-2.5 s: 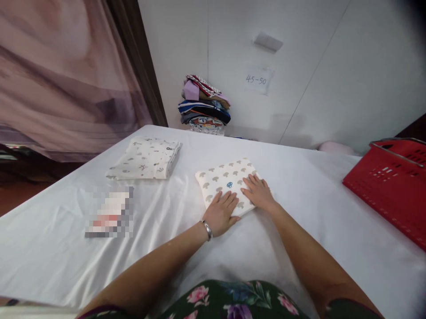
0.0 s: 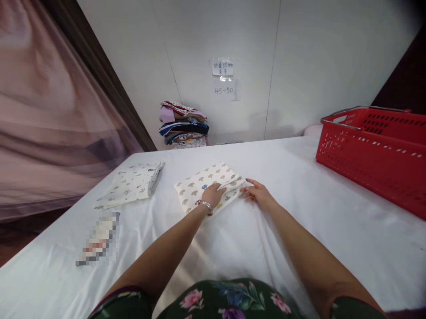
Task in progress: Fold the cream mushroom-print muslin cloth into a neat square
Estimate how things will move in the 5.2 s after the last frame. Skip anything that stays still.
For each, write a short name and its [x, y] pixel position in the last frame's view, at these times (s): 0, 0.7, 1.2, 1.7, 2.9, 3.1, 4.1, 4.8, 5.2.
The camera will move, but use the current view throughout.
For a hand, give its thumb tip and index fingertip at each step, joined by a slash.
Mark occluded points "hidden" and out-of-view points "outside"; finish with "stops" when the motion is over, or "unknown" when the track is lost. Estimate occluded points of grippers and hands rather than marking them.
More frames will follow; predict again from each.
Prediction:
cream mushroom-print muslin cloth: [208, 186] [209, 187] [211, 189] [208, 193] [206, 193] [208, 193] [205, 192] [214, 194] [213, 194]
left hand: [224, 188]/[223, 191] [225, 206]/[224, 195] [204, 232]/[209, 216] [187, 217]/[186, 213] [181, 200]/[176, 191] [179, 193]/[179, 185] [175, 190]/[179, 183] [184, 189]/[179, 181] [184, 189]/[179, 181]
right hand: [246, 189]/[246, 180] [248, 185]/[250, 177] [249, 187]/[250, 180] [218, 216]/[213, 201] [200, 211]/[202, 203] [200, 217]/[196, 209] [199, 224]/[186, 217] [226, 179]/[234, 172] [227, 183]/[234, 184]

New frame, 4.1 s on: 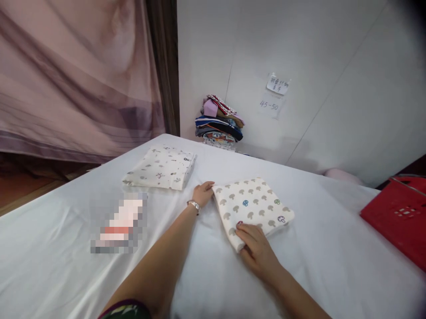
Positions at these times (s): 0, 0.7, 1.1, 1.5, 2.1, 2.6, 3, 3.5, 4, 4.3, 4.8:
cream mushroom-print muslin cloth: [252, 208] [251, 210] [251, 212] [232, 194] [231, 193] [231, 191] [230, 192] [233, 193] stops
left hand: [211, 190]/[215, 184] [223, 193]/[216, 182] [223, 193]/[216, 182] unknown
right hand: [246, 248]/[234, 234] [267, 199]/[273, 193] [271, 205]/[272, 208] [257, 227]/[254, 222] [254, 227]/[254, 223] [263, 204]/[263, 202] [258, 198]/[260, 200] [262, 201]/[265, 204] [257, 207]/[262, 211] [254, 214]/[257, 217] [250, 213]/[254, 216]

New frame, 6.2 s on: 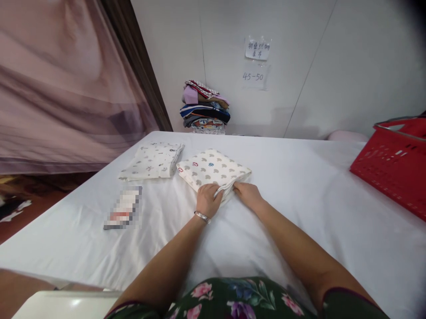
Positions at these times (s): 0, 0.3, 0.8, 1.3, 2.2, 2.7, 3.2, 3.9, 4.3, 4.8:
cream mushroom-print muslin cloth: [213, 171] [213, 171] [216, 172] [214, 175] [247, 184] [246, 183] [247, 183] [248, 182] [244, 183] [244, 180]
left hand: [222, 191]/[222, 190] [221, 191]/[222, 189] [226, 200]/[225, 190] [223, 204]/[223, 194] [214, 175]/[215, 176] [222, 176]/[219, 183] [222, 171]/[217, 175] unknown
right hand: [235, 190]/[232, 188] [235, 188]/[232, 188] [239, 192]/[234, 191] [240, 170]/[244, 163] [268, 182]/[274, 177] [264, 179]/[269, 175] [264, 179]/[269, 175] [263, 178]/[269, 174] [264, 178]/[269, 175] [228, 197]/[232, 191]

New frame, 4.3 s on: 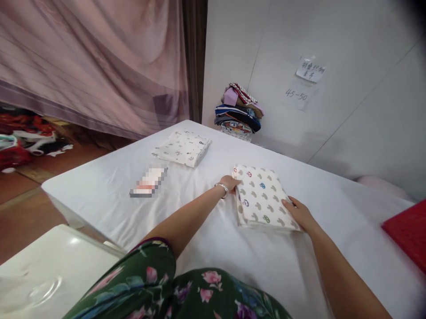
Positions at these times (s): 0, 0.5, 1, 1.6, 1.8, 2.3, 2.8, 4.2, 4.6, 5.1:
left hand: [242, 180]/[239, 183] [241, 192]/[238, 187] [239, 195]/[237, 187] [243, 197]/[243, 202] [235, 190]/[236, 192] [238, 192]/[241, 192] [239, 191]/[237, 190] [240, 168]/[237, 164] [246, 177]/[244, 169] [245, 183]/[235, 176]
right hand: [284, 200]/[288, 198] [246, 206]/[251, 201] [258, 199]/[259, 200] [244, 210]/[243, 207] [245, 205]/[243, 210] [243, 205]/[245, 196] [251, 202]/[247, 192] [238, 209]/[240, 197] [249, 210]/[248, 205] [284, 202]/[289, 199]

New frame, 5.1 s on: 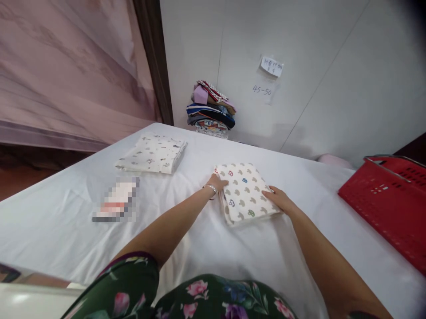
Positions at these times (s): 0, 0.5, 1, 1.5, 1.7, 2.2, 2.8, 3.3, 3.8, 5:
cream mushroom-print muslin cloth: [244, 192] [229, 188] [229, 185] [227, 186] [226, 186] [226, 187] [225, 186] [225, 186] [226, 186] [227, 190]
left hand: [227, 181]/[217, 176] [205, 169]/[200, 166] [196, 197]/[195, 195] [201, 198]/[199, 192] [196, 196]/[197, 195] [194, 195]/[194, 196] [197, 200]/[196, 205] [204, 208]/[210, 202] unknown
right hand: [264, 191]/[269, 188] [248, 201]/[251, 192] [218, 206]/[216, 203] [216, 205]/[212, 201] [216, 205]/[212, 204] [216, 210]/[212, 202] [218, 204]/[215, 201] [218, 204]/[215, 201] [222, 212]/[216, 203] [246, 198]/[249, 189]

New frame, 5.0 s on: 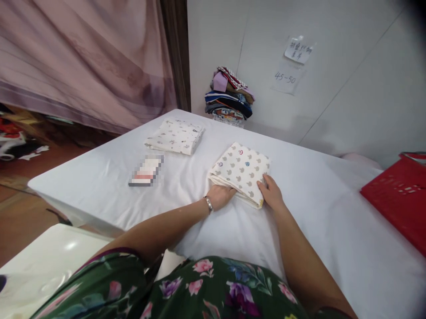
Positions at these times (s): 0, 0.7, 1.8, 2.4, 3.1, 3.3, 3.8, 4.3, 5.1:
left hand: [232, 194]/[235, 193] [245, 200]/[246, 200] [219, 185]/[217, 185] [218, 181]/[215, 183] [206, 169]/[205, 172] [213, 169]/[211, 175] [217, 159]/[214, 167] [222, 167]/[217, 165] [221, 164]/[217, 168]
right hand: [259, 183]/[262, 175] [259, 183]/[262, 175] [241, 191]/[240, 183] [239, 194]/[239, 183] [238, 196]/[238, 184] [238, 197]/[238, 184] [237, 198]/[238, 184] [241, 190]/[239, 181] [234, 146]/[236, 144]

